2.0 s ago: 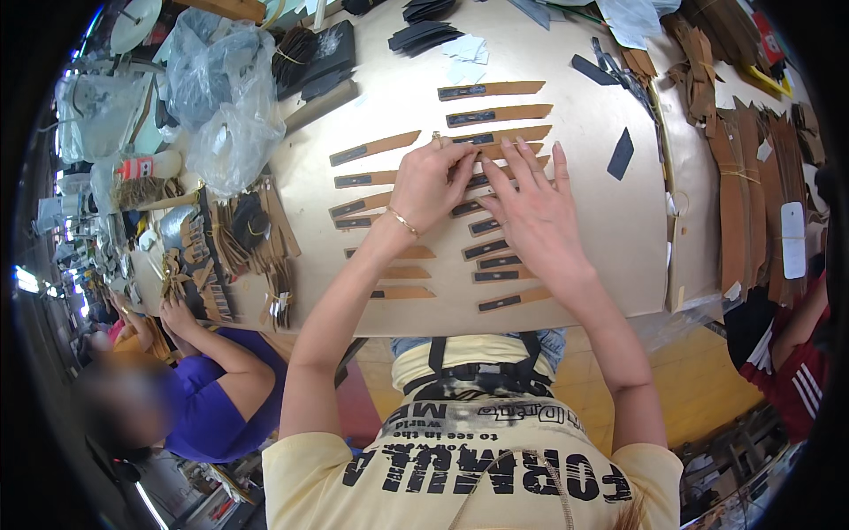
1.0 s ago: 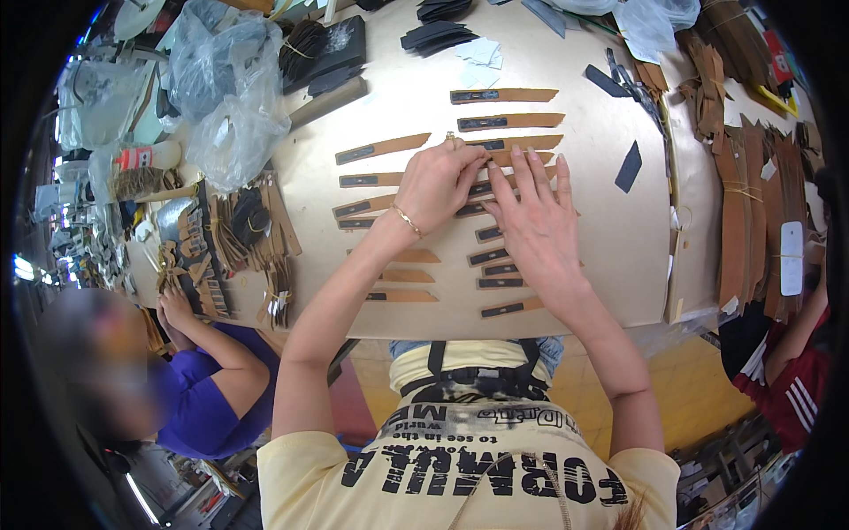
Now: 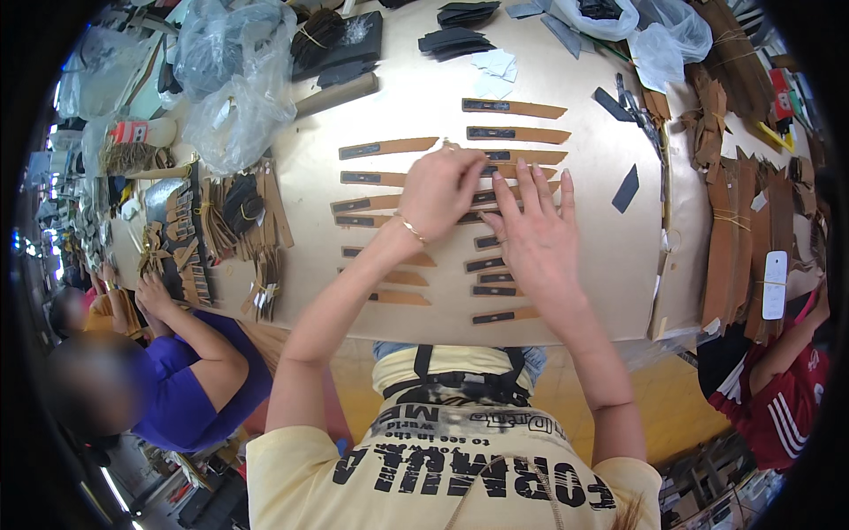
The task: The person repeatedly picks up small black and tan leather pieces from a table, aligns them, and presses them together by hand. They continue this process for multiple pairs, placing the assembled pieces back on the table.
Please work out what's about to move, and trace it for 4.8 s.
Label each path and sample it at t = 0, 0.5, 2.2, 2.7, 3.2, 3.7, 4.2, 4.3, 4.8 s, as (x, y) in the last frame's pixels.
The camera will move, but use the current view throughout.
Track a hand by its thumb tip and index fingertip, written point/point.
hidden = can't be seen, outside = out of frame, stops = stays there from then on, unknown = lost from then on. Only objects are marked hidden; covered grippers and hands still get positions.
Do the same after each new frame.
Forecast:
black leather piece: (626, 189) (626, 189) (626, 189) (626, 189) (626, 189) (626, 189) (607, 234) (601, 254) (606, 277)
left hand: (476, 165)/(478, 159) (390, 174)/(394, 175) (509, 334)/(508, 275) (492, 327)/(489, 273) (476, 320)/(486, 299) (463, 171)/(480, 136) (447, 62)/(434, 33) (443, 63)/(431, 34) (436, 62)/(424, 37)

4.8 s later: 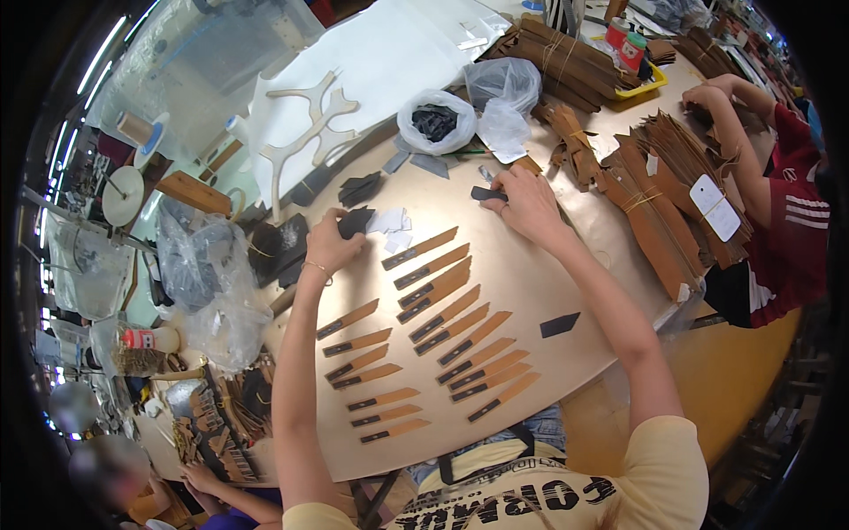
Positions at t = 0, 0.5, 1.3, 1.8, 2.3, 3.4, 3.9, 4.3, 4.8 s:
black leather piece: (488, 195) (502, 263) (542, 318) stops
stack of black leather pieces: (354, 221) (337, 239) (418, 330) (476, 333) (499, 313) (431, 297) (478, 295) (497, 294) (449, 277)
left hand: (357, 234)/(342, 217) (350, 252)/(348, 240) (432, 344)/(432, 320) (491, 350)/(490, 321) (506, 329)/(505, 299) (423, 295)/(440, 285) (461, 293)/(482, 279) (488, 293)/(507, 286) (438, 274)/(456, 268)
right hand: (487, 203)/(498, 188) (516, 267)/(518, 259) (552, 303)/(552, 292) (549, 206)/(550, 202) (519, 316)/(521, 286) (553, 273)/(556, 267) (548, 273)/(554, 257) (513, 302)/(516, 279) (535, 262)/(540, 257)

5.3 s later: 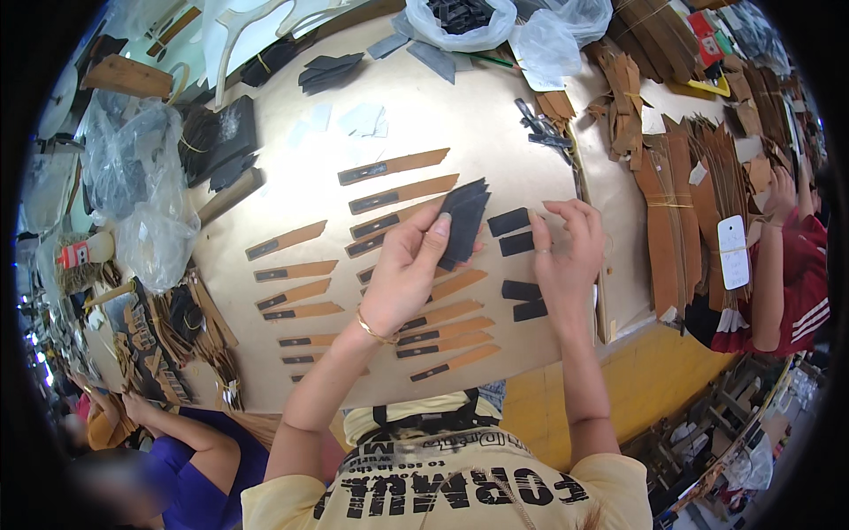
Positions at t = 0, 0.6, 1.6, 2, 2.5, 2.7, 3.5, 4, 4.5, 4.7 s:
stack of black leather pieces: (463, 221) (469, 234) (467, 236) (433, 221) (448, 204) (461, 208) (383, 178) (414, 182) (324, 193) (363, 186)
left hand: (445, 214)/(469, 207) (458, 232)/(480, 222) (462, 243)/(474, 227) (415, 214)/(445, 204) (435, 201)/(456, 190) (452, 209)/(474, 200) (378, 179)/(397, 163) (398, 179)/(418, 165) (309, 197)/(336, 179) (346, 186)/(370, 170)
right hand: (530, 222)/(545, 210) (483, 248)/(493, 226) (486, 256)/(490, 245) (521, 230)/(531, 227) (504, 203)/(517, 181) (475, 227)/(490, 197) (504, 185)/(515, 175) (492, 170)/(502, 141) (361, 239)/(383, 168) (394, 210)/(399, 156)

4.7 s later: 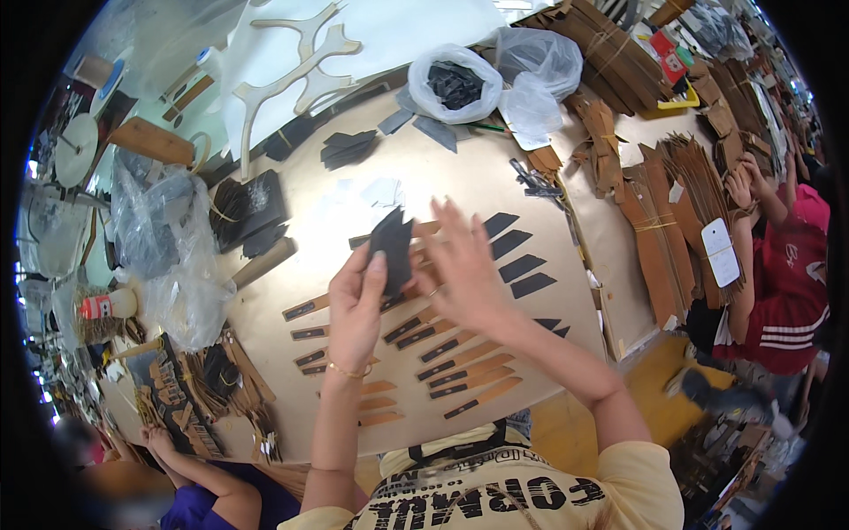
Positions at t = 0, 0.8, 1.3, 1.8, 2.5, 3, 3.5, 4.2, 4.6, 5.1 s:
stack of black leather pieces: (390, 250) (453, 234) (426, 213) (421, 217) (436, 204) (356, 221) (321, 180) (376, 174) (372, 170) (352, 175)
stack of black leather pieces: (349, 148) (349, 148) (349, 148) (349, 148) (349, 148) (349, 148) (348, 146) (348, 145) (345, 136) (424, 274)
black leather piece: hidden (465, 241) (473, 203) stops
black leather piece: hidden hidden hidden (452, 218) (455, 196) (457, 182) stops
left hand: (377, 252)/(394, 236) (435, 230)/(460, 228) (413, 209)/(426, 203) (411, 209)/(430, 208) (422, 200)/(437, 199) (345, 219)/(360, 211) (316, 184)/(309, 173) (365, 181)/(361, 167) (362, 170)/(351, 163) (402, 248)/(434, 252)
right hand: (417, 269)/(417, 222) (471, 248)/(479, 233) (482, 203)/(482, 183) (470, 216)/(476, 202) (447, 219)/(452, 194) (454, 159)/(460, 156) (362, 148)/(366, 132) (371, 145)/(361, 138) (362, 124)/(356, 115) (453, 280)/(432, 262)

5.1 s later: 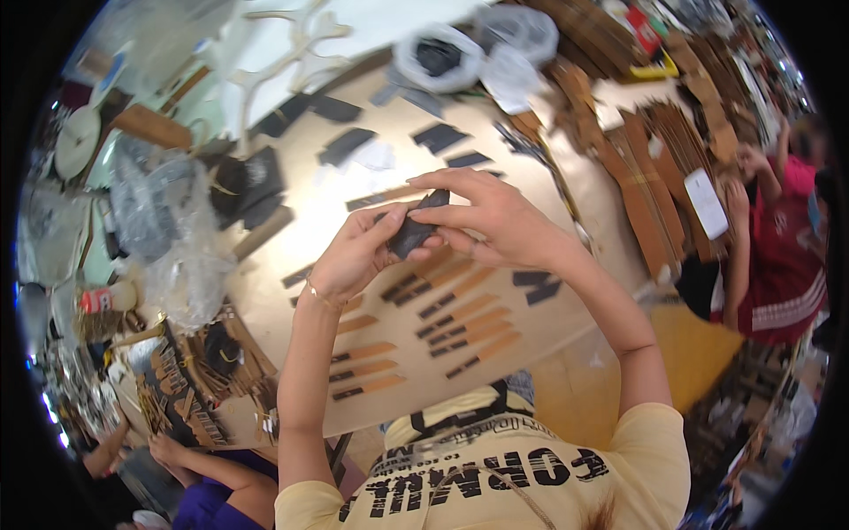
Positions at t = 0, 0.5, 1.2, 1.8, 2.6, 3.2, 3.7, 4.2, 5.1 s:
black leather piece: (543, 291) (535, 293) (544, 284) (537, 268) hidden hidden hidden hidden hidden
black leather piece: (531, 278) (528, 276) (528, 257) stops
stack of black leather pieces: (418, 224) (472, 286) (450, 301) (486, 293) (463, 312) (431, 329) (423, 330) (416, 332) (408, 339)
left hand: (395, 202)/(427, 207) (445, 277)/(461, 262) (437, 278)/(454, 257) (473, 269)/(495, 253) (441, 289)/(479, 273) (408, 304)/(451, 284) (423, 310)/(437, 280) (416, 313)/(427, 284) (407, 317)/(420, 289)
right hand: (446, 231)/(424, 211) (536, 279)/(546, 264) (542, 283)/(545, 263) (535, 267)/(546, 242) (474, 291)/(481, 271) (450, 314)/(451, 308) (439, 319)/(429, 319) (436, 324)/(425, 324) (435, 327)/(423, 327)

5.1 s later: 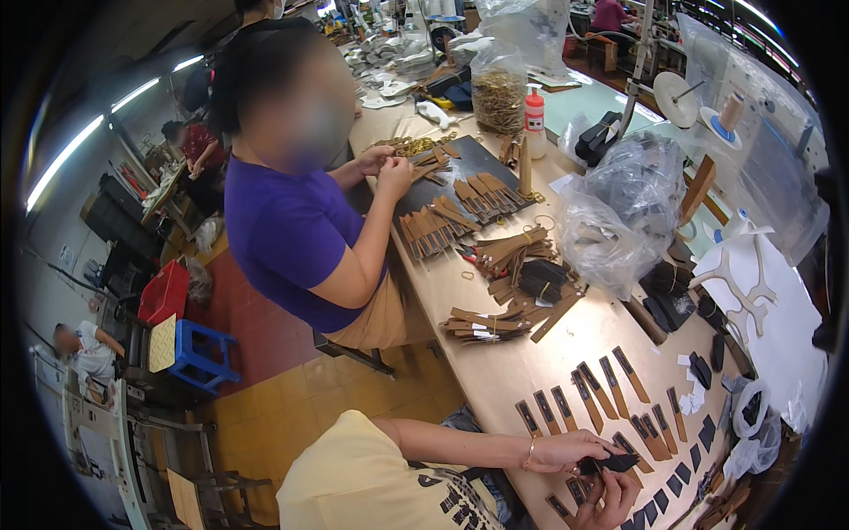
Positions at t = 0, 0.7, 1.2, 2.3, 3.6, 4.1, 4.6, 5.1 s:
stack of black leather pieces: (610, 464) (608, 463) (608, 463) (596, 454) (615, 503) (621, 461) (613, 472) (598, 454)
left hand: (608, 455)/(624, 457) (606, 456)/(623, 457) (607, 455)/(624, 455) (599, 442)/(606, 441) (613, 508)/(629, 502) (616, 468)/(631, 456) (609, 479)/(624, 466) (597, 457)/(606, 443)

